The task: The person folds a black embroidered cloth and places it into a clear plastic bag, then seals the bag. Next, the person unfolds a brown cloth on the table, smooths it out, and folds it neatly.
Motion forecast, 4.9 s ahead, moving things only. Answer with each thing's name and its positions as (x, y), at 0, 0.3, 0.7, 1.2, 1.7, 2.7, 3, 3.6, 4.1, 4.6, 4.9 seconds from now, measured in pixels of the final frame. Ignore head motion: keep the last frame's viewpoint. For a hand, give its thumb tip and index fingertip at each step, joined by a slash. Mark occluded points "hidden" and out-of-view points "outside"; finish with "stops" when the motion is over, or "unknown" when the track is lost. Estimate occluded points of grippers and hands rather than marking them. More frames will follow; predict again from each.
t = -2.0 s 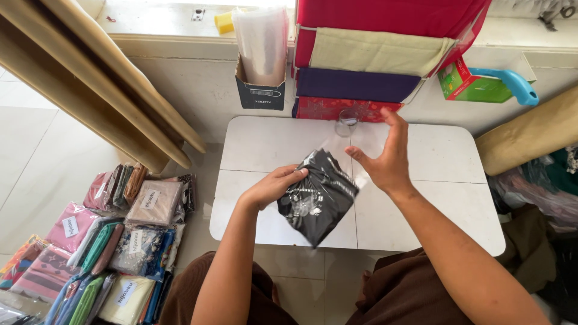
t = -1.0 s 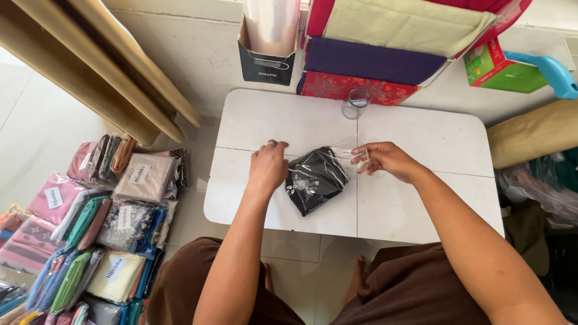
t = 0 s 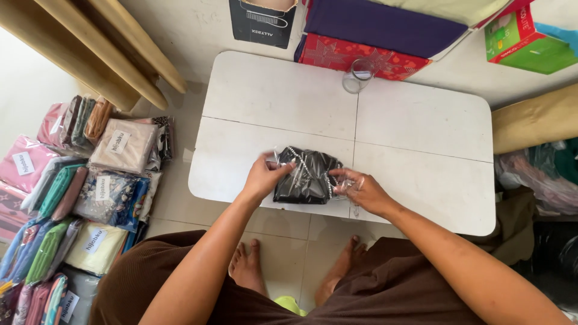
black embroidered cloth: (307, 176) (310, 174) (300, 179) (297, 178) (302, 179) (307, 186) stops
clear plastic bag: (315, 178) (321, 173) (313, 178) (307, 179) (311, 179) (315, 185) (317, 191) (318, 184) stops
left hand: (292, 167)/(276, 161) (285, 147)/(306, 159) (289, 171)/(294, 163) (290, 173)/(291, 159) (299, 187)/(295, 165) (304, 199)/(301, 175) stops
right hand: (335, 189)/(329, 175) (363, 167)/(345, 165) (345, 185)/(332, 193) (339, 195)/(323, 202) (343, 177)/(325, 167) (328, 189)/(329, 186) (328, 195)/(317, 188) (331, 182)/(334, 176) (324, 181)/(335, 181) (324, 198)/(322, 185) (333, 172)/(335, 169)

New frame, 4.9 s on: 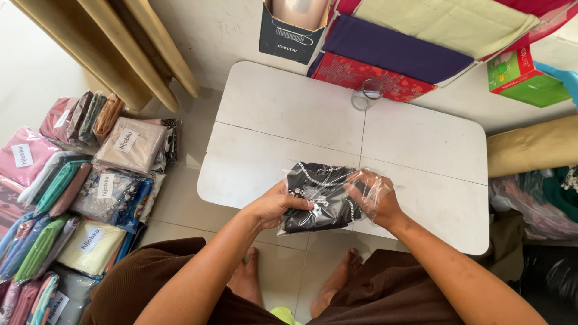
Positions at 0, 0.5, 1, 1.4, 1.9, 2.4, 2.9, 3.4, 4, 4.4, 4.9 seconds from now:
black embroidered cloth: (320, 197) (323, 198) (321, 196) (319, 191) (311, 186) (315, 191) (315, 183) (355, 152) (340, 164) (338, 180) (334, 189)
clear plastic bag: (331, 197) (333, 197) (332, 194) (330, 191) (322, 188) (326, 193) (326, 183) (375, 130) (344, 141) (347, 168) (341, 181)
left hand: (314, 207)/(313, 186) (319, 182)/(319, 180) (322, 183)/(315, 180) (316, 174)/(313, 175) (305, 166)/(303, 164) (295, 162)/(302, 165) (302, 173)/(299, 168) (292, 158)/(305, 124) (339, 160)/(332, 142) (337, 162)/(338, 156) (312, 140)/(283, 117)
right hand: (345, 184)/(346, 181) (356, 175)/(353, 180) (348, 174)/(348, 177) (339, 190)/(355, 180) (342, 210)/(337, 203) (341, 217)/(338, 218) (379, 196)/(357, 186) (360, 169)/(370, 136) (353, 169)/(351, 151) (357, 179)/(356, 163) (376, 173)/(393, 175)

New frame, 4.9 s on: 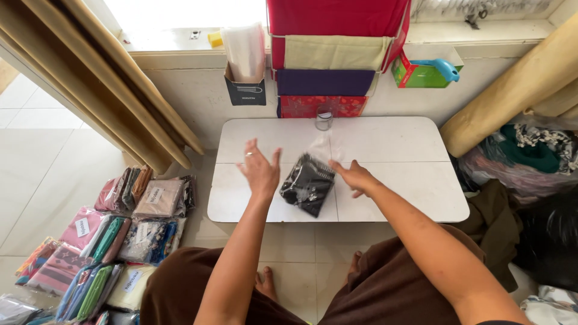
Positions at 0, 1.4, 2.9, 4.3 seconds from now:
black embroidered cloth: (308, 184) (298, 189) (282, 199) (290, 197)
clear plastic bag: (312, 177) (305, 183) (293, 198) (301, 190)
left hand: (278, 149)/(254, 139) (318, 198)/(286, 175) (284, 230)/(286, 211) (312, 195)/(300, 171)
right hand: (329, 159)/(354, 165) (377, 209)/(374, 182) (345, 185)/(332, 165) (347, 155)/(348, 154)

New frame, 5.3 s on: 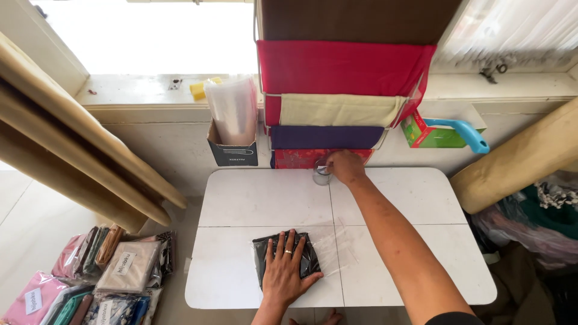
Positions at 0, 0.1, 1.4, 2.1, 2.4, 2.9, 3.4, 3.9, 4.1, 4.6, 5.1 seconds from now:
clear plastic bag: (300, 255) (300, 255) (300, 255) (300, 255) (297, 265) (297, 266) (300, 267) (302, 264) stops
white hijabku label: (322, 169) (323, 168) (341, 249) (326, 262) (331, 261) (327, 258) (329, 260) (330, 251) (331, 256) (332, 263) (328, 269)
left hand: (323, 273)/(302, 236) (323, 274)/(302, 238) (264, 278)/(242, 259) (324, 311)/(317, 286) (265, 281)/(253, 265) (261, 286)/(248, 270) (270, 288)/(252, 271) stops
right hand: (326, 170)/(327, 168) (327, 168)/(329, 167) (343, 234)/(339, 244) (325, 267)/(325, 254) (327, 256)/(326, 253) (322, 259)/(320, 248) (322, 274)/(318, 253) (326, 266)/(329, 238) (332, 260)/(334, 238) (333, 264)/(331, 239) (327, 267)/(326, 262)

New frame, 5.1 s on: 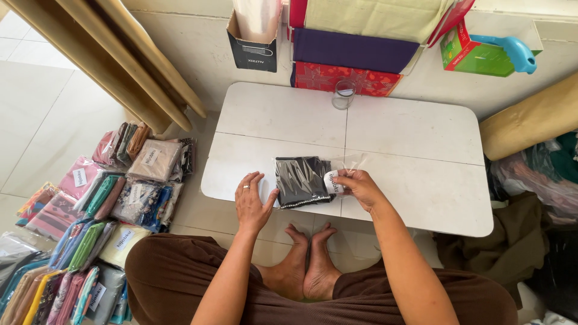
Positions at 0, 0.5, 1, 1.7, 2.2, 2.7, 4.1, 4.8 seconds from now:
clear plastic bag: (312, 179) (312, 180) (313, 179) (311, 181) (311, 181) (312, 181) (321, 182) (309, 164)
white hijabku label: (333, 182) (331, 182) (327, 176) (322, 182) (319, 180) (315, 179) (316, 174) hidden
left hand: (277, 190)/(263, 175) (276, 188)/(263, 176) (276, 190)/(263, 176) (303, 194)/(292, 172) (306, 197)/(293, 172) (308, 199)/(293, 173) (306, 190)/(291, 164) (309, 174)/(306, 166)
right hand: (332, 180)/(332, 177) (332, 184)/(335, 175) (327, 182)/(332, 164) (328, 185)/(327, 182) (324, 188)/(324, 179) (319, 185)/(320, 174) (358, 174)/(357, 149) (315, 131)/(320, 115)

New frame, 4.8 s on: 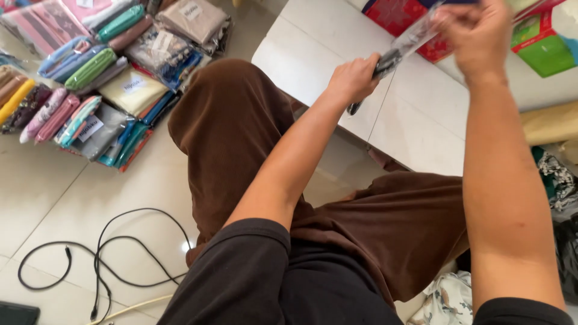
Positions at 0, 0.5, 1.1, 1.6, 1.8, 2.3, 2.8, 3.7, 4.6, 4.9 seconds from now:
black embroidered cloth: (377, 77) (437, 32) (439, 44) (399, 57) (394, 61) (392, 63) (384, 67) (382, 44) (389, 70) (393, 61)
clear plastic bag: (395, 56) outside (462, 19) (408, 51) (405, 53) (395, 58) (384, 67) (384, 41) (401, 59) (407, 47)
white hijabku label: hidden hidden hidden hidden hidden hidden hidden (392, 39) (396, 70) (398, 62)
left hand: (374, 76)/(372, 68) (455, 7)/outside (448, 3)/(449, 14) (401, 29)/(402, 32) (395, 26)/(396, 39) (381, 32)/(390, 35) (371, 57)/(361, 59) (387, 30)/(384, 33) (393, 54)/(387, 62) (390, 40)/(388, 46)
right hand: (430, 18)/(447, 1) (477, 9)/outside (472, 25)/(469, 24) (417, 66)/(418, 59) (416, 67)/(413, 64) (424, 65)/(411, 54) (396, 70)/(396, 71) (407, 40)/(411, 31) (445, 41)/(436, 47) (427, 48)/(423, 43)

